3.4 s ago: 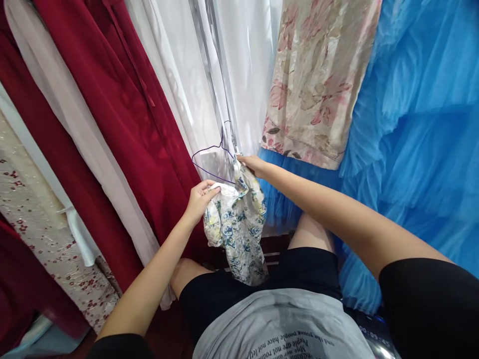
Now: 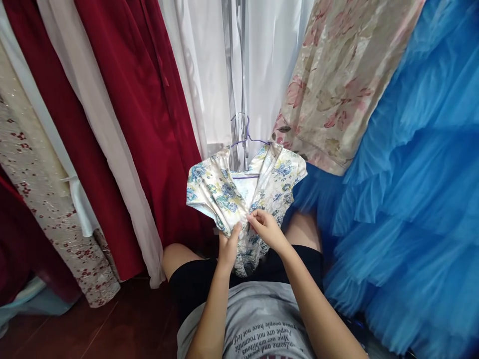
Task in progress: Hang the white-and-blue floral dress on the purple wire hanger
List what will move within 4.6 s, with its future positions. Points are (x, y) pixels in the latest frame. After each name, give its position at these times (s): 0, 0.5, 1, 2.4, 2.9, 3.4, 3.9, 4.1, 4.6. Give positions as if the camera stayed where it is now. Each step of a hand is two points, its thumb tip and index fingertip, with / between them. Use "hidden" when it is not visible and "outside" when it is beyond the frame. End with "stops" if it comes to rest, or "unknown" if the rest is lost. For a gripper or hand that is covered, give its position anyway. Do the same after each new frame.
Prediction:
white-and-blue floral dress: (243, 202) (241, 211) (245, 202) (248, 199) (269, 212) (262, 234) (274, 229) (259, 231) (247, 206)
left hand: (238, 221)/(233, 212) (207, 217)/(203, 214) (257, 228)/(255, 226) (201, 190)/(202, 190) (244, 186)/(247, 187) (248, 201)/(251, 194) (223, 229)/(220, 233) (211, 217)/(213, 221) (208, 167)/(211, 174)
right hand: (248, 215)/(252, 222) (266, 212)/(273, 223) (255, 222)/(261, 234) (250, 188)/(252, 195) (294, 195)/(290, 195) (267, 190)/(254, 201) (321, 191)/(322, 193) (299, 191)/(303, 195) (275, 166)/(294, 143)

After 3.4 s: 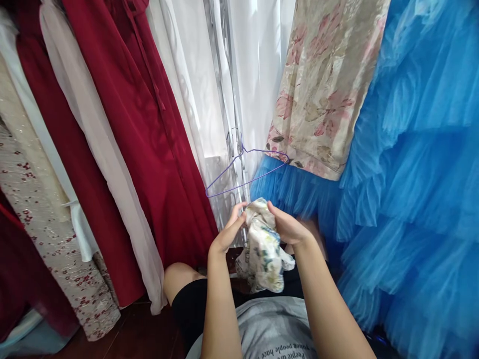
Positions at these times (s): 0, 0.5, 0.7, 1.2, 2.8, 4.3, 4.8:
white-and-blue floral dress: (263, 247) (275, 241) (261, 244) (247, 218) (246, 218) (231, 212) (240, 218)
left hand: (247, 214)/(250, 206) (224, 244)/(222, 248) (213, 232)/(215, 237) (206, 182)/(210, 188) (189, 181)/(202, 174) unknown
right hand: (265, 202)/(253, 214) (318, 200)/(319, 201) (297, 200)/(301, 204) (272, 176)/(288, 153) (284, 167)/(273, 173) (263, 256)/(251, 236) (257, 242)/(249, 240)

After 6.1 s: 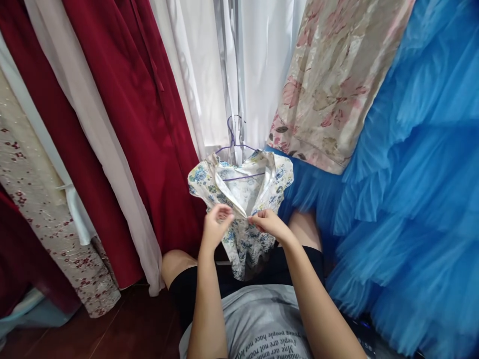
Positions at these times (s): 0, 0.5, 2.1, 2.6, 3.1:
white-and-blue floral dress: (242, 214) (241, 203) (251, 218) (248, 246) (273, 209)
left hand: (232, 218)/(229, 211) (259, 235)/(260, 232) (222, 197)/(222, 197) (240, 205)/(244, 205) (244, 211)/(235, 222)
right hand: (248, 219)/(259, 229) (246, 159)/(248, 168) (276, 194)/(276, 199) (244, 230)/(236, 221) (296, 154)/(298, 155)

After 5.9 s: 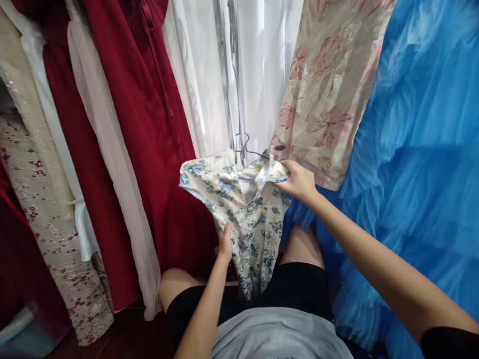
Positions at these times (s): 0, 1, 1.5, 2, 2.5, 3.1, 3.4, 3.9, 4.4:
white-and-blue floral dress: (245, 214) (246, 226) (251, 222) (248, 222) (250, 218) (249, 225) (245, 215) (276, 228) (255, 266)
purple wire hanger: (244, 163) (246, 176) stops
right hand: (276, 181)/(282, 166) (255, 227)/(264, 243) (257, 236)/(267, 253) (259, 212)/(260, 222) (253, 169)/(253, 179) (251, 184)/(251, 195) (246, 202)/(247, 212) (300, 215)/(298, 222) (255, 218)/(240, 232)

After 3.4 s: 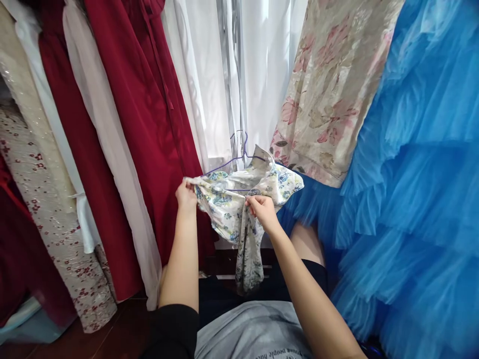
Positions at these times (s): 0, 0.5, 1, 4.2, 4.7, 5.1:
white-and-blue floral dress: (245, 209) (275, 223) (254, 259) hidden hidden hidden
left hand: (188, 174)/(188, 180) (242, 209)/(242, 211) (252, 211)/(253, 211) unknown
right hand: (246, 196)/(246, 207) (299, 210)/(297, 217) (255, 213)/(239, 225) (301, 349)/(240, 242) (288, 273)/(263, 258) (258, 228)/(259, 232)

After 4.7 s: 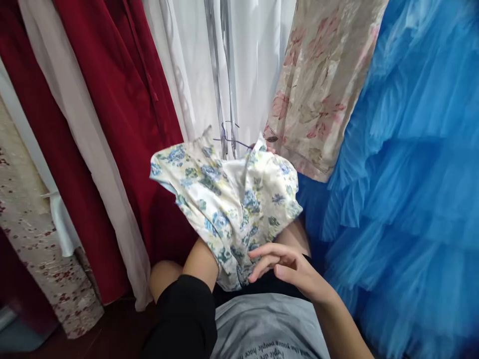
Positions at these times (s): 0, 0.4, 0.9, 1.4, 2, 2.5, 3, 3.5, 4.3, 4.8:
white-and-blue floral dress: hidden hidden (231, 212) (233, 211) (231, 208) (234, 217) (232, 207) (249, 222) (263, 247) (256, 229)
right hand: (276, 271)/(251, 257) (249, 226)/(250, 230) (237, 224)/(240, 232) (239, 226)/(244, 235) (235, 165)/(238, 168) (235, 165)/(244, 171) (231, 193)/(235, 199) (269, 212)/(270, 218) (266, 227)/(271, 231) (288, 190)/(288, 190)

